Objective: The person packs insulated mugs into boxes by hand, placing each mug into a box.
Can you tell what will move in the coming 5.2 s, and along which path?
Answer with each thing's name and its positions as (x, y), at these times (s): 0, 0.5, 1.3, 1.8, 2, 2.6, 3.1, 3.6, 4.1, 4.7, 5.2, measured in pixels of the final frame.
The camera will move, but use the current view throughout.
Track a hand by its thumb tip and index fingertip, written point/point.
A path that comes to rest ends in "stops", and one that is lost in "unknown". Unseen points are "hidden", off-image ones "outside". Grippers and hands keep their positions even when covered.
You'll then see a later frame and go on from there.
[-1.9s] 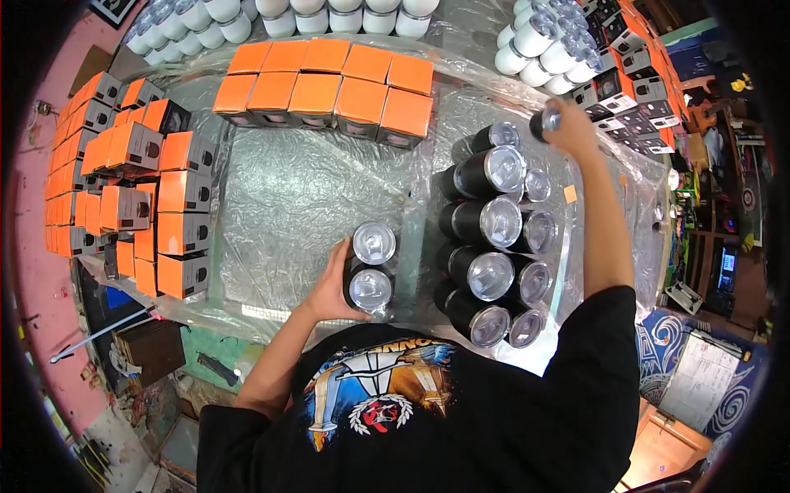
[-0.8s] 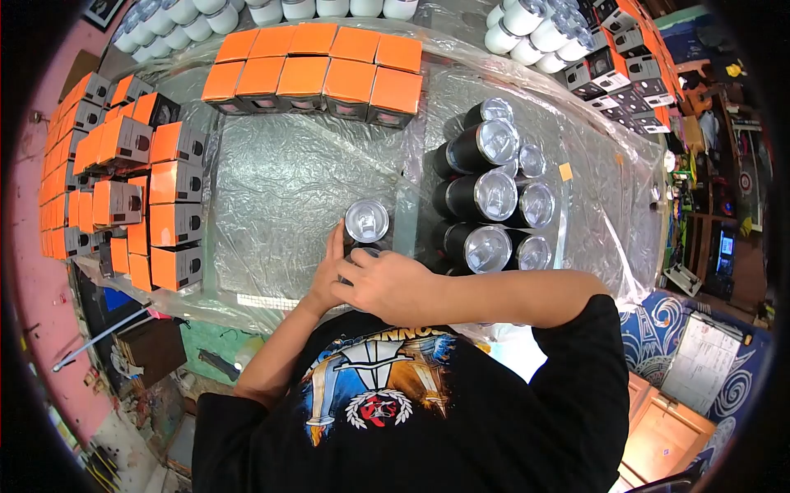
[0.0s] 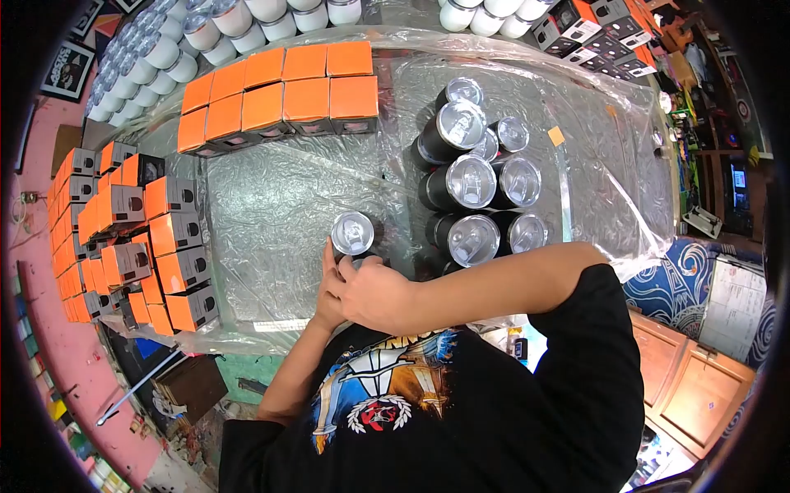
black insulated mug with clear lid: (509, 136) (509, 136) (559, 105) (335, 301) (275, 265) (324, 270) stops
black insulated mug with clear lid: (460, 95) (460, 95) (460, 95) (460, 95) (459, 95) (453, 97) (403, 64) (349, 185) (357, 180) stops
left hand: (367, 285)/(335, 243) (378, 293)/(323, 243) (361, 309)/(317, 250) (348, 323)/(284, 247) (311, 290)/(247, 252) (340, 284)/(303, 254) (338, 288)/(302, 245) (339, 295)/(311, 248) (336, 295)/(311, 246) (316, 331)/(278, 292) (310, 339)/(270, 316)
right hand: (362, 304)/(347, 290) (527, 110)/(517, 89) (549, 117)/(583, 94) (355, 345)/(292, 297) (338, 181)/(321, 77) (451, 107)/(443, 87) (400, 76)/(378, 41) (361, 201)/(328, 182) (505, 106)/(499, 95) (475, 163)/(462, 136) (477, 155)/(471, 136)

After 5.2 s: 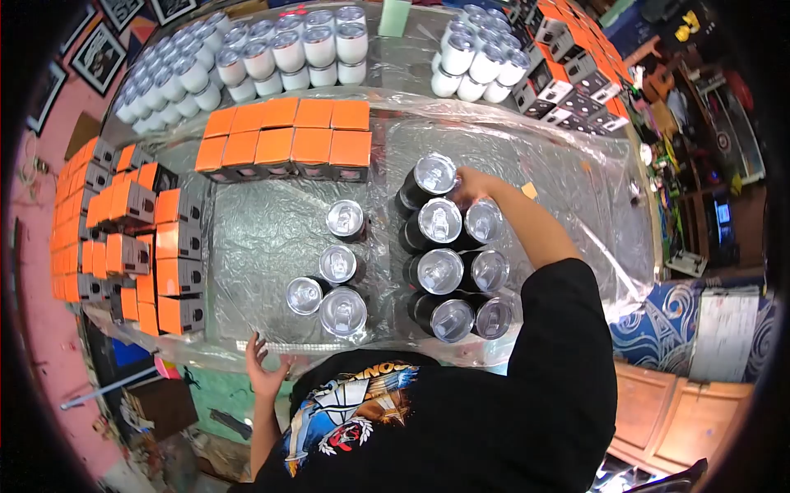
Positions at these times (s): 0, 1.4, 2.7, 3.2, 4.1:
black insulated mug with clear lid: (454, 187) (299, 336) (307, 337) stops
left hand: (289, 360)/(254, 334) (301, 365)/(296, 364) (288, 380)/(286, 376) (290, 380)/(290, 377) (292, 384)/(294, 375)
right hand: (452, 205)/(448, 189) (301, 361)/(285, 334) (314, 403)/(310, 395) (372, 404)/(369, 395) (321, 361)/(322, 351)

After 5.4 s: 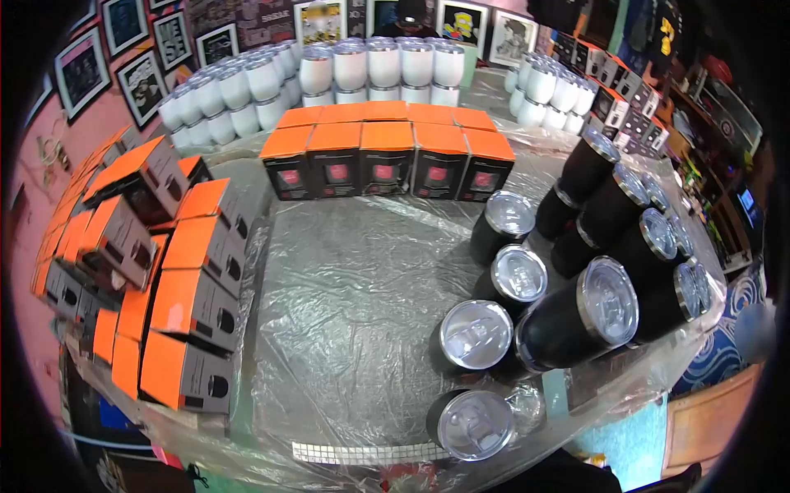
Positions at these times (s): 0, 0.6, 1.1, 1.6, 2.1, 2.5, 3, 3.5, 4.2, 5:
black insulated mug with clear lid: (586, 314) (586, 314) (586, 314) (594, 319) outside outside (319, 322) (339, 324) (342, 322) (345, 334)
black insulated mug with clear lid: (469, 424) (469, 424) (469, 424) (469, 424) (469, 424) (469, 424) (461, 434) (441, 258) (438, 294) (438, 294)
left hand: (406, 437)/(417, 419) (396, 492)/(402, 467) outside (398, 460)/(400, 444) outside outside/(319, 485) (337, 347)/(298, 302) (346, 341)/(320, 301) (341, 334)/(333, 291) (298, 341)/(350, 292)
right hand: (411, 429)/(410, 412) (420, 477)/(416, 454) (570, 474)/(596, 461) (577, 351)/(645, 278) outside/(535, 491) outside (465, 463)/(449, 426) (445, 278)/(440, 208) (425, 270)/(440, 202) (375, 399)/(361, 353)

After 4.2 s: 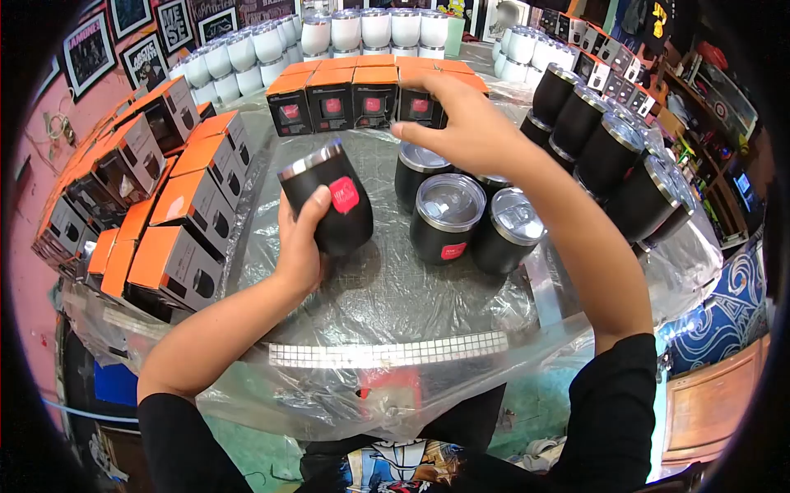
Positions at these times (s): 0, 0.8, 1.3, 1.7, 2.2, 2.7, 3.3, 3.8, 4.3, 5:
black insulated mug with clear lid: (327, 197) (330, 206) (343, 218) (345, 222) (350, 227) (348, 225) (358, 231) (362, 230) stops
left hand: (323, 189)/(321, 169) (284, 199)/(336, 176) unknown
right hand: (398, 130)/(410, 88) (353, 267)/(338, 185) (354, 275)/(355, 200) (357, 282)/(361, 208) (361, 282)/(370, 216) (362, 280)/(366, 215) (390, 225)/(379, 206) (384, 227)/(387, 213) (393, 220)/(393, 212) (393, 230)/(391, 221)

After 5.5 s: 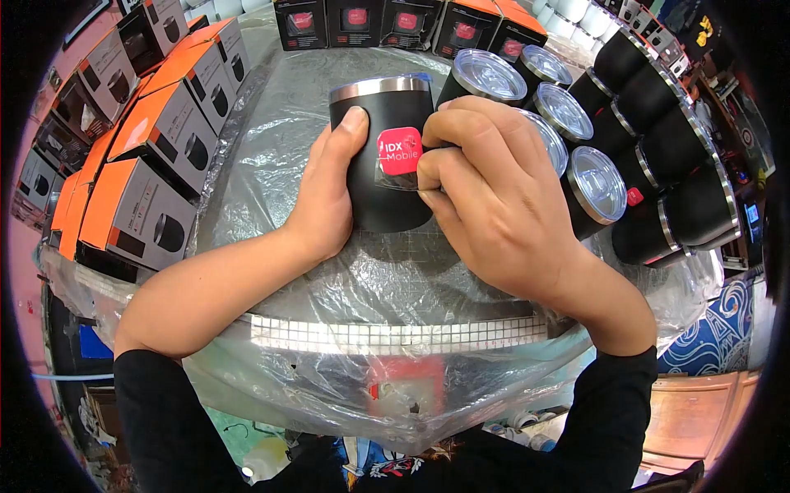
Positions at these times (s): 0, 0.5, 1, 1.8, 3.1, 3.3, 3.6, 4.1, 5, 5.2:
black insulated mug with clear lid: (524, 154) (524, 154) (524, 154) (524, 154) (524, 154) (524, 154) (524, 154) (540, 119) (503, 27) (510, 25)
black insulated mug with clear lid: (592, 191) (592, 191) (592, 191) (592, 191) (596, 76) (593, 71) stops
left hand: (351, 109)/(396, 119) (338, 104)/(395, 117) (345, 102)/(396, 113) (344, 104)/(385, 104) (328, 96)/(389, 101) (336, 97)/(399, 103) (334, 97)/(402, 104) (328, 96)/(398, 101) (329, 99)/(395, 105) (324, 102)/(392, 104)
right hand: (436, 191)/(438, 177) (431, 189)/(446, 144) (445, 180)/(449, 168) (570, 309)/(580, 303) (584, 81)/(633, 34) (579, 81)/(631, 42) (581, 143)/(651, 63) (525, 145)/(589, 43) (496, 17)/outside (482, 23)/outside

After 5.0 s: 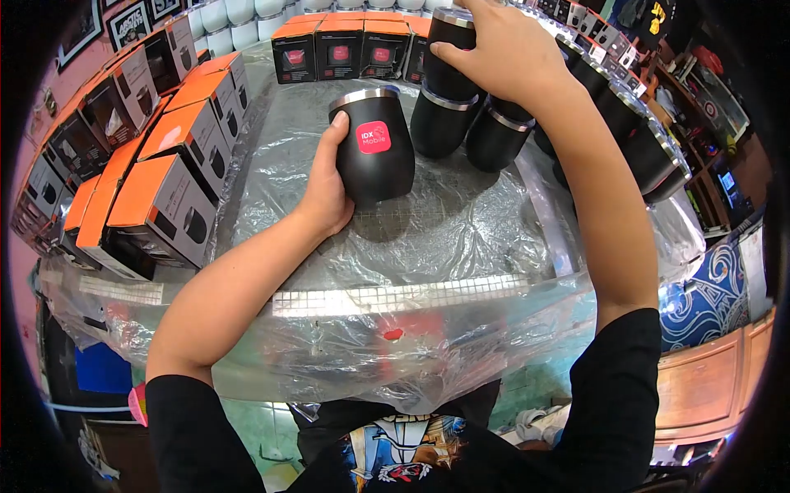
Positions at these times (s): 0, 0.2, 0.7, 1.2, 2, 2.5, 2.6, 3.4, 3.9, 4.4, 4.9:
black insulated mug with clear lid: (373, 143) (371, 144) (395, 159) (411, 161) (430, 170) (429, 169) (431, 170) (422, 177) stops
orange-topped mug box: (162, 212) (162, 212) (162, 212) (162, 212) (163, 213) (181, 198) (203, 178) (339, 111) (340, 128) (340, 114) (333, 106)
left hand: (340, 110)/(382, 117) (337, 112)/(380, 116) (411, 167)/(386, 131) (417, 156)/(382, 125) (156, 221)/(124, 189) (203, 240)/(165, 187) (223, 222)/(180, 160) (344, 147)/(307, 77) (352, 162)/(323, 94) (347, 151)/(290, 71) (346, 141)/(282, 67)
right hand: (448, 47)/(476, 16) (436, 54)/outside (402, 192)/(418, 105) (424, 166)/(427, 105) (414, 200)/(429, 109) (409, 206)/(429, 117) (408, 204)/(434, 116) (385, 128)/(365, 110) (371, 135)/(352, 125) (375, 128)/(334, 108) (365, 132)/(327, 100)

